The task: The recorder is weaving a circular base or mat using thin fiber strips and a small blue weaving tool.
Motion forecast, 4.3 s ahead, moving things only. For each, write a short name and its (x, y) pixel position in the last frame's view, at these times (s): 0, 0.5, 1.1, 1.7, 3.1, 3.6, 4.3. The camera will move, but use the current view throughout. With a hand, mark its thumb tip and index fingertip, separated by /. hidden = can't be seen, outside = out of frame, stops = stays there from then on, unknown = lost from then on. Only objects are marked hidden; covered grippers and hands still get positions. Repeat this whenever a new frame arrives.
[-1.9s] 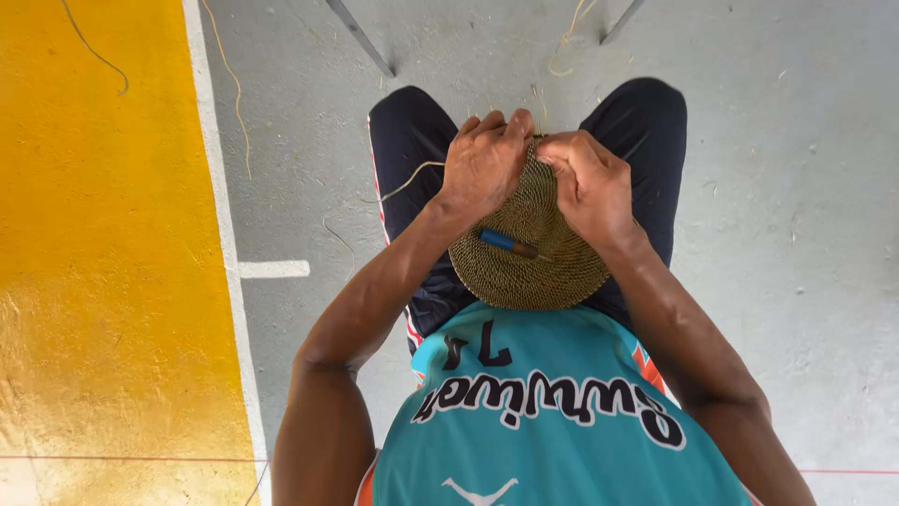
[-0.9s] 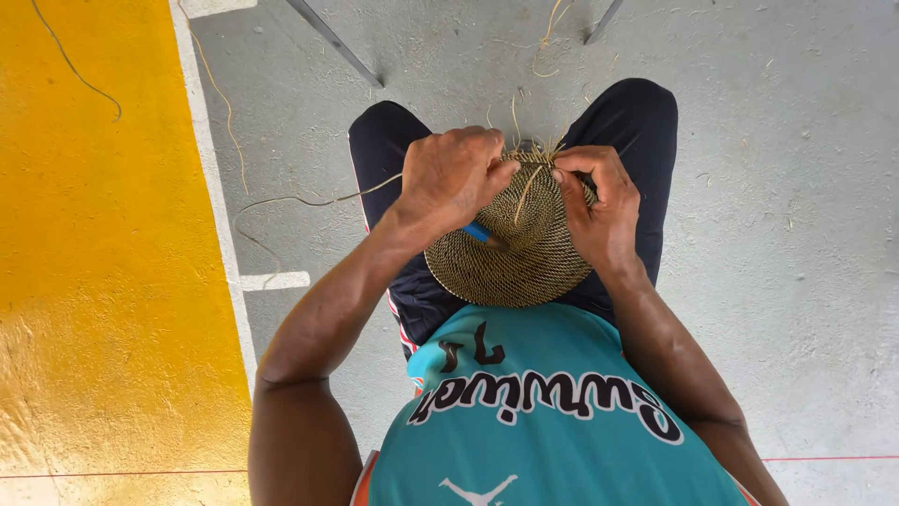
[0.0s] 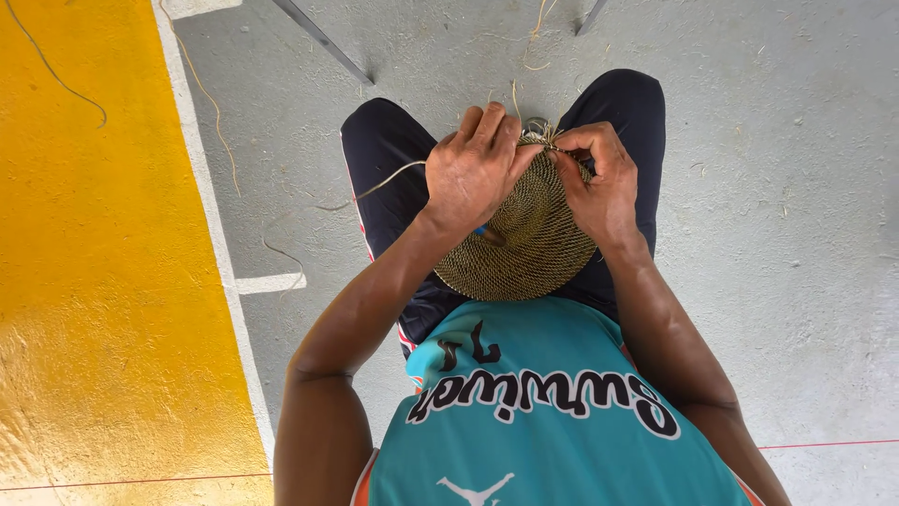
left hand: (538, 150)/(508, 125) (520, 144)/(510, 136) (529, 144)/(524, 140) (511, 139)/(519, 123) (512, 143)/(545, 104) (509, 143)/(547, 108) (506, 141)/(535, 93)
right hand: (554, 152)/(564, 145) (554, 150)/(562, 144) (559, 128)/(566, 131) (558, 116)/(555, 97) (544, 125)/(537, 120) (544, 127)/(540, 126) (524, 139)/(526, 131)

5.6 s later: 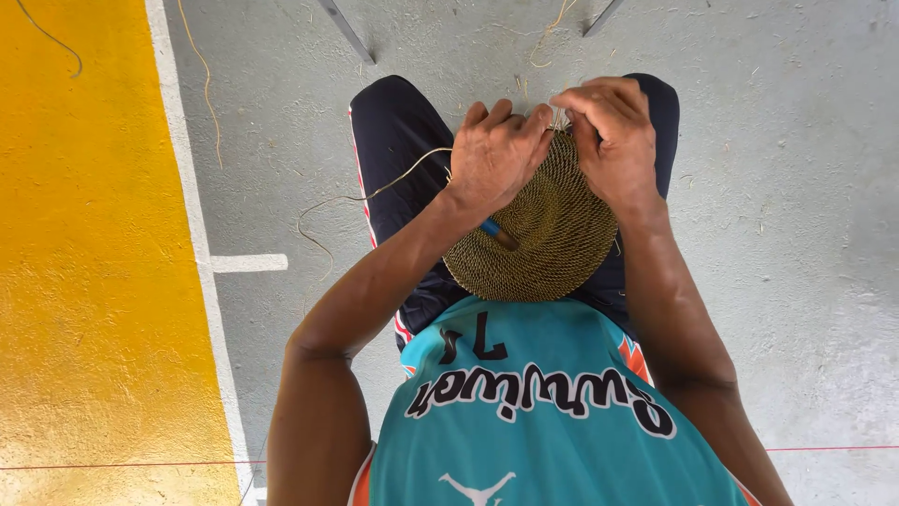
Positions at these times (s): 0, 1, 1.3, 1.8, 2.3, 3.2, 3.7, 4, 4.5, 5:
left hand: (546, 135)/(538, 114) (525, 133)/(544, 96) (527, 132)/(550, 89) (527, 138)/(562, 94) (533, 139)/(562, 97) (523, 134)/(539, 86) (525, 136)/(534, 106) (527, 132)/(535, 108) (520, 133)/(529, 107) (526, 128)/(531, 110)
right hand: (572, 107)/(558, 100) (558, 121)/(556, 114) (558, 119)/(554, 112) (555, 126)/(550, 121) (555, 127)/(558, 113) (560, 123)/(558, 107) (544, 129)/(557, 128) (542, 157)/(552, 157) (547, 133)/(549, 123) (556, 132)/(558, 131)

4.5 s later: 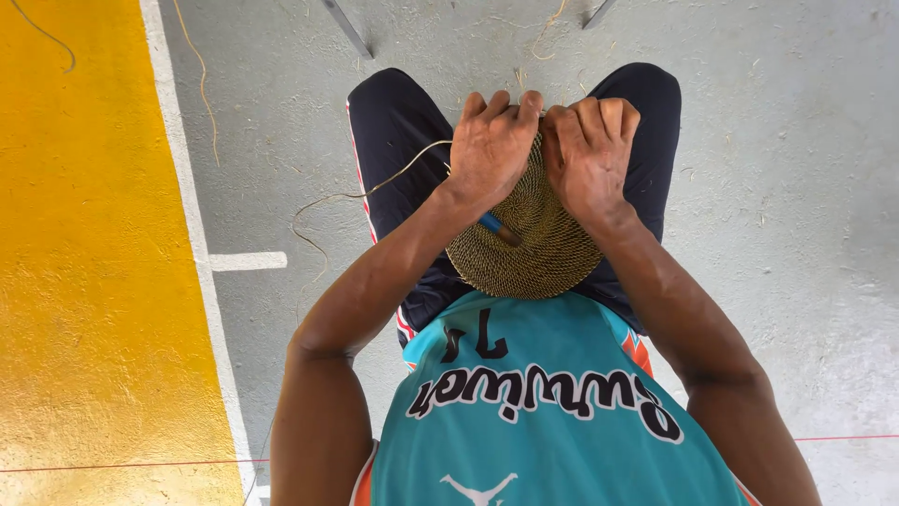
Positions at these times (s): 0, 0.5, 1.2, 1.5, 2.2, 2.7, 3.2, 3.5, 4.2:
round woven fiber mat: (528, 208) (528, 206) (541, 206) (539, 212) (540, 205) (544, 205) (535, 187) (536, 181) (548, 185)
blue-handled awl: (499, 228) (499, 228) (499, 228) (499, 228) (499, 228) (499, 228) (497, 206) (652, 96) (620, 40)
left hand: (522, 127)/(531, 100) (528, 121)/(533, 102) (543, 116)/(529, 109) (524, 125)/(519, 117) (537, 117)/(528, 111) (534, 113)/(534, 98) (521, 100)/(519, 84) (545, 113)/(538, 96) (550, 132)/(550, 112)
right hand: (549, 126)/(551, 116) (559, 125)/(561, 123) (555, 124)/(557, 111) (551, 128)/(560, 117) (557, 116)/(560, 116) (599, 39)/(604, 37) (510, 223)/(519, 205) (606, 135)/(607, 106) (582, 86)/(589, 86)

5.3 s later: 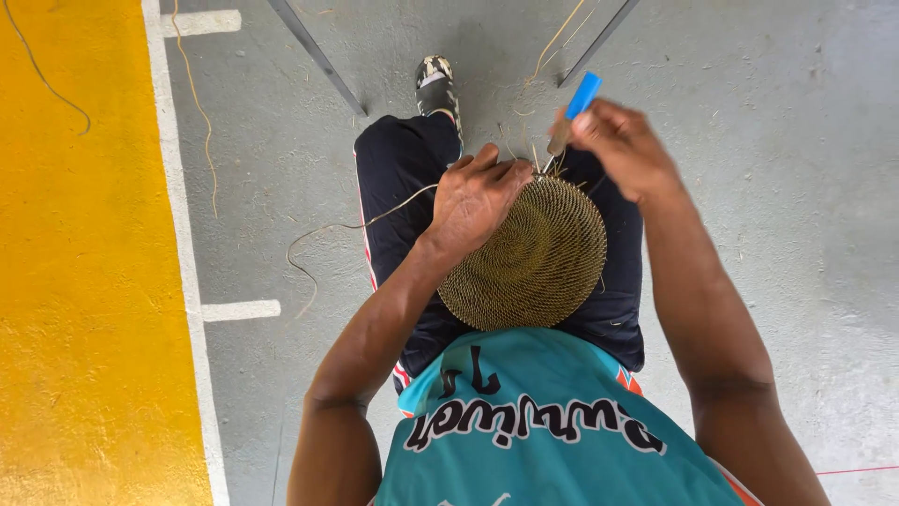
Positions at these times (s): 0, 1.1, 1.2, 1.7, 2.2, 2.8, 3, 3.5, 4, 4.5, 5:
blue-handled awl: (570, 115) (525, 120) stops
wooden-handled knife: hidden hidden hidden (582, 26) (580, 32) (550, 100) (580, 93) (714, 94) (619, 156) (614, 170) (578, 159)
long pale fiber strip: (558, 35) (558, 35) (558, 35) (558, 35) (527, 52) (485, 128) (480, 137) (470, 147) (506, 169) (467, 225) (457, 232)
left hand: (528, 181)/(519, 174) (506, 179)/(498, 171) (501, 179)/(490, 175) (501, 181)/(492, 176) (508, 182)/(498, 178) (469, 136)/(468, 121) (452, 140)/(455, 124) (256, 205)/(260, 201) (461, 176)/(447, 172) (539, 169)/(538, 175) (529, 172)/(525, 171)

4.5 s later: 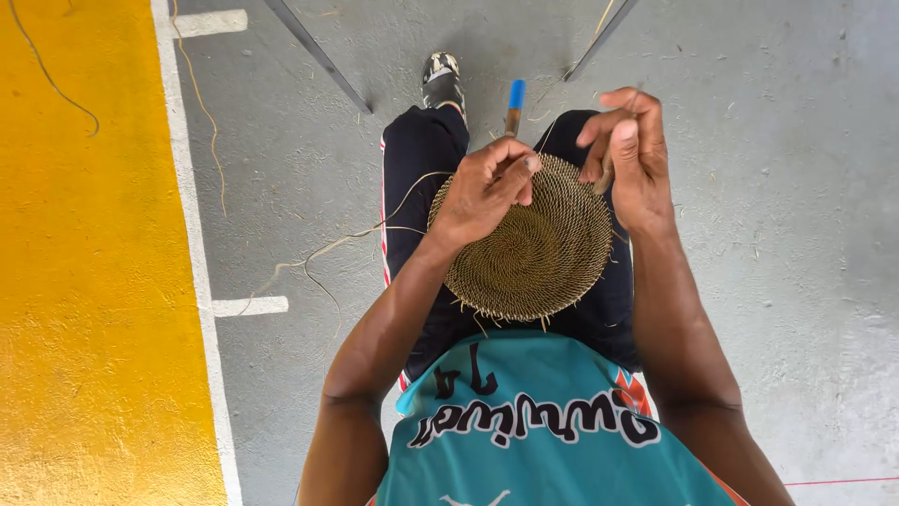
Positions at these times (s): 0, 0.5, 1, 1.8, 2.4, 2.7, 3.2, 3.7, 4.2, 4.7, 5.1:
wooden-handled knife: (608, 162) (572, 151) (547, 163) (620, 151) (569, 165) (567, 168) (572, 169) (568, 174) hidden hidden hidden
long pale fiber strip: (457, 218) (450, 228) (440, 218) (434, 215) (436, 220) (435, 220) (433, 217) (432, 220) (444, 224) stops
left hand: (533, 161)/(534, 167) (524, 164)/(520, 164) (528, 169)/(514, 161) (516, 167)/(506, 162) (522, 183)/(526, 193) (520, 186)/(524, 197) (519, 190)/(524, 202) (517, 186)/(518, 196) (527, 193)/(523, 201) (534, 204)/(527, 200) (520, 198)/(512, 193)
right hand: (606, 129)/(598, 110) (569, 151)/(552, 150) (545, 162)/(546, 141) (607, 132)/(603, 120) (556, 168)/(558, 149) (559, 171)/(560, 152) (566, 172)/(565, 155) (561, 168)/(557, 144) outside/(600, 1) (508, 52)/(505, 52) (540, 198)/(537, 186)

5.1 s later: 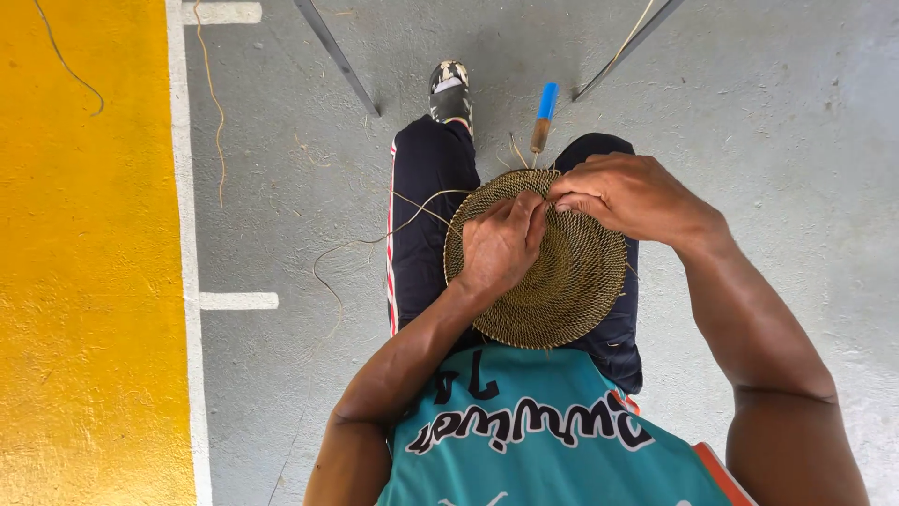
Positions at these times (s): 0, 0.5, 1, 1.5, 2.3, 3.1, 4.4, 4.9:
round woven fiber mat: (535, 259) (535, 259) (536, 234) (532, 243) (541, 233) (533, 241) stops
blue-handled awl: (544, 118) (544, 118) (592, 95) (625, 92) (534, 259) stops
long pale fiber strip: (461, 233) (509, 99) (555, 89) (494, 54) (606, 99) (552, 112) (611, 226) (610, 227)
left hand: (541, 209)/(533, 204) (551, 227)/(550, 208) (523, 157)/(527, 150) (526, 169)/(533, 161) (532, 171)/(547, 148) (527, 174)/(547, 159) (532, 180)/(544, 167) (531, 182)/(544, 171)
right hand: (560, 211)/(557, 199) (574, 155)/(577, 155) (596, 123)/(599, 122) (623, 70)/(623, 73) (571, 143)/(576, 139) (565, 174)/(565, 166) (572, 152)/(573, 148) (567, 155)/(571, 156)

